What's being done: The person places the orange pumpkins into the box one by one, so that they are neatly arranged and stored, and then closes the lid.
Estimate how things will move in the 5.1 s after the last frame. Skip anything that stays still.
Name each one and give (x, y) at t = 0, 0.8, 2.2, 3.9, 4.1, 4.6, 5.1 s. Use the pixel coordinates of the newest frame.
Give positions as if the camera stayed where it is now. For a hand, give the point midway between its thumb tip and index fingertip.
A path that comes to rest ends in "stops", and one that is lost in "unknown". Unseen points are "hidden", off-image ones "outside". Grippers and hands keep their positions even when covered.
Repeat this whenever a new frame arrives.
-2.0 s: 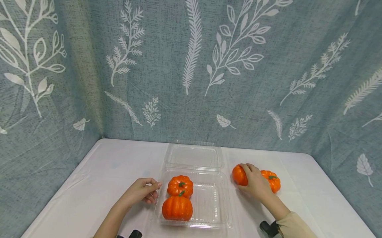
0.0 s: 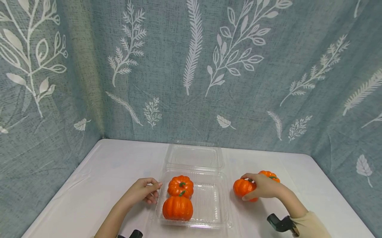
orange pumpkin: (245, 189) (251, 198) (238, 187) (213, 192) (212, 192) (211, 192) (209, 193)
right hand: (233, 188) (238, 196) (226, 188) (203, 190) (202, 191) unknown

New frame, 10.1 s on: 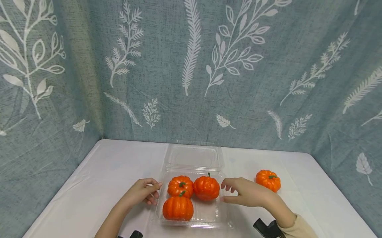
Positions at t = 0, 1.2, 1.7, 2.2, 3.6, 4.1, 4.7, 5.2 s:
right hand: (213, 192) (228, 187) (233, 185) (241, 179) (249, 177) (250, 177) (251, 177) (253, 178)

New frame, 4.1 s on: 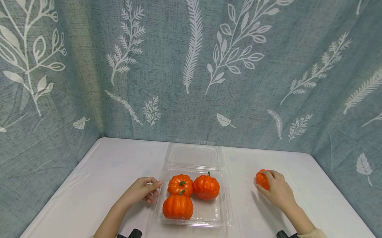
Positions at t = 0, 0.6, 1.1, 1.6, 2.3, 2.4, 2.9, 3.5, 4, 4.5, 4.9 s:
orange pumpkin: (265, 179) (265, 179) (266, 179) (266, 179) (266, 178) (266, 178) (266, 178) (266, 176) (264, 180) (264, 191) (266, 192)
right hand: (250, 177) (251, 176) (253, 177) (254, 177) (254, 176) (254, 176) (254, 175) (254, 174) (251, 178) (250, 186) (251, 188)

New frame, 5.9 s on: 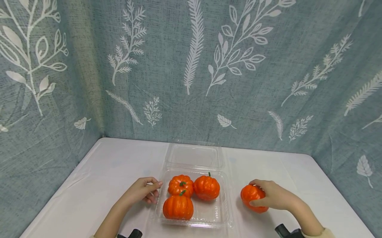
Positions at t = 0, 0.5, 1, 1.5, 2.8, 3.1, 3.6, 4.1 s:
orange pumpkin: (254, 198) (250, 198) (247, 198) (245, 196) (224, 197) (219, 198) (214, 200) (210, 204)
right hand: (240, 193) (236, 193) (232, 193) (232, 192) (210, 194) (206, 195) (202, 197) (199, 198)

